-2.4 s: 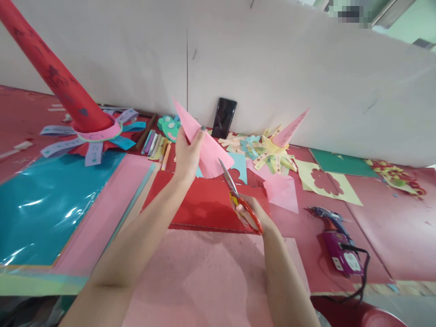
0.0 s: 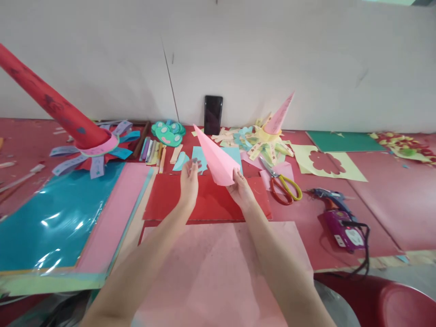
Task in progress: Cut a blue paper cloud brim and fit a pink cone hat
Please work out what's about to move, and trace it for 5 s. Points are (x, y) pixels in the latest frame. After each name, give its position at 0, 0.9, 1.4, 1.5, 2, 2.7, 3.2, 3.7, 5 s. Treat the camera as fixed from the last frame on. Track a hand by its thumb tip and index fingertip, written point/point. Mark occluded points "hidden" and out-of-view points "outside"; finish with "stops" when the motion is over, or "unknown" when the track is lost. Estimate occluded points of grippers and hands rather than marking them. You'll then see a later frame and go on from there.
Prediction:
plain pink paper cone: (218, 161) (223, 158) (227, 160) (227, 159) (223, 160) (228, 157) (221, 160) (217, 160) (219, 155)
left hand: (198, 160)/(197, 160) (216, 181)/(216, 180) (215, 179)/(216, 184) (214, 178)/(216, 183) (213, 177)/(214, 183) (212, 177)/(215, 183) (214, 179)/(212, 181) (207, 174)/(210, 178) (204, 173)/(209, 176)
right hand: (233, 168)/(230, 167) (227, 177)/(229, 176) (222, 179)/(223, 177) (222, 178)/(223, 177) (218, 181)/(220, 181) (222, 177)/(224, 169) (222, 176)/(223, 175) (224, 174)/(219, 174) (225, 174)/(223, 176)

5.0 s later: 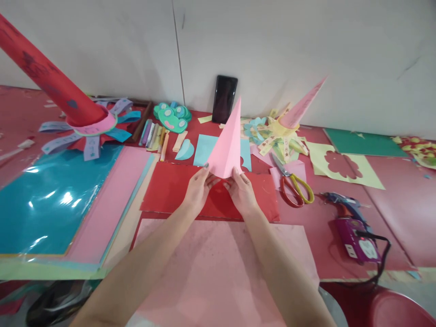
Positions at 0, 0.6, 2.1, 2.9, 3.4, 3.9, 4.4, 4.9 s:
plain pink paper cone: (228, 146) (232, 162) (242, 164) stops
left hand: (210, 165)/(215, 169) (222, 173)/(221, 177) (230, 178)/(228, 181) (227, 175)/(223, 185) (217, 175)/(217, 182) (217, 174)/(219, 179) stops
right hand: (233, 168)/(231, 170) (258, 162)/(253, 149) (239, 167)/(247, 160) (238, 167)/(247, 159) (225, 175)/(246, 153) (231, 172)/(246, 154) stops

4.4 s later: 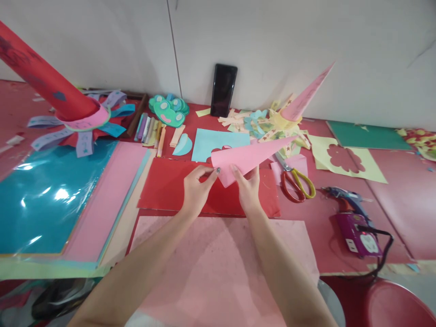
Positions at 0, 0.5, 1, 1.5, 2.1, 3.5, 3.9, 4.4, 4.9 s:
left hand: (219, 169)/(219, 174) (219, 170)/(219, 177) (214, 169)/(213, 176) (212, 167)/(210, 178) (227, 174)/(223, 181) (227, 172)/(224, 184) (232, 176)/(230, 177) (220, 166)/(225, 171) (223, 170)/(220, 179)
right hand: (232, 166)/(243, 151) (233, 166)/(244, 149) (225, 171)/(241, 149) (217, 177)/(245, 146) (240, 162)/(239, 155) (237, 164)/(250, 148) (236, 165)/(252, 149) (243, 160)/(249, 150) (236, 165)/(254, 149)

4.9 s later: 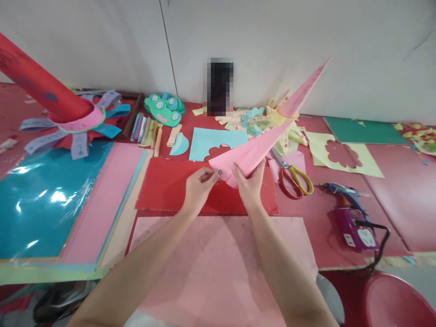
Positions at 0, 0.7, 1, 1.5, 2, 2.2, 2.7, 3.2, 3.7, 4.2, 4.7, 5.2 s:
plain pink paper cone: (245, 154) (244, 157) (239, 158) (235, 159) (234, 159) (234, 159) (232, 159) (233, 159) (237, 157) (242, 156) (241, 157) (237, 158)
left hand: (221, 169)/(217, 178) (222, 169)/(218, 177) (224, 171)/(222, 180) (220, 168)/(219, 167) (215, 166)/(216, 179) (220, 169)/(220, 174) (216, 168)/(217, 169) (216, 167)/(219, 168) (214, 167)/(222, 176) (219, 170)/(224, 181) (225, 172)/(231, 175) (229, 175)/(227, 175)
right hand: (233, 163)/(251, 147) (237, 162)/(250, 145) (235, 162)/(246, 144) (230, 164)/(242, 147) (230, 164)/(243, 146) (230, 164)/(243, 146) (227, 165)/(240, 148) (227, 166)/(239, 148) (234, 164)/(239, 147) (228, 165)/(245, 148) (237, 159)/(243, 149) (231, 163)/(237, 149)

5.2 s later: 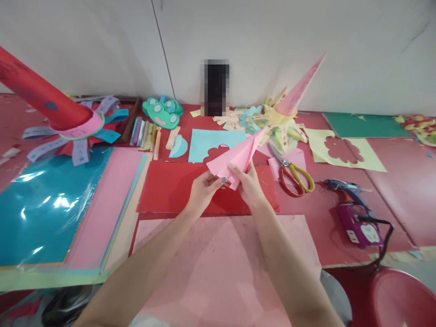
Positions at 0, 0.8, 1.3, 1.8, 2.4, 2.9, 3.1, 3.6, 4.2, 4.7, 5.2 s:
left hand: (228, 176)/(226, 175) (227, 175)/(222, 180) (226, 175)/(221, 181) (221, 169)/(222, 181) (223, 173)/(221, 183) (224, 172)/(224, 181) (227, 175)/(226, 187) (222, 172)/(225, 189) (226, 174)/(230, 184) (230, 178)/(228, 185) (228, 176)/(224, 192)
right hand: (230, 163)/(236, 149) (225, 166)/(234, 148) (223, 167)/(232, 150) (225, 166)/(232, 151) (224, 167)/(230, 152) (225, 167)/(232, 152) (225, 165)/(230, 157) (225, 166)/(230, 157) (236, 158)/(237, 157) (232, 162)/(232, 161) (228, 164)/(228, 165)

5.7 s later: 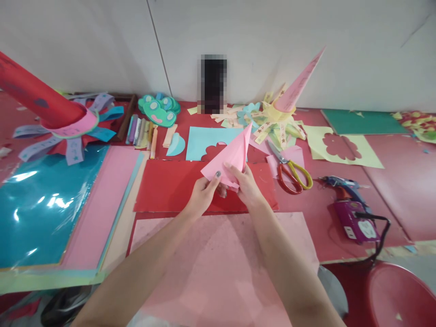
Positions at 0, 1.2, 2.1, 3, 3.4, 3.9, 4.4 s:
left hand: (223, 171)/(224, 191) (224, 173)/(223, 183) (223, 173)/(224, 184) (219, 170)/(218, 189) (224, 172)/(219, 190) (220, 173)/(220, 195) (228, 180)/(227, 196)
right hand: (225, 163)/(226, 164) (230, 159)/(230, 160) (230, 160)/(231, 160) (228, 162)/(230, 158) (228, 160)/(228, 154) (231, 160)/(231, 148) unknown

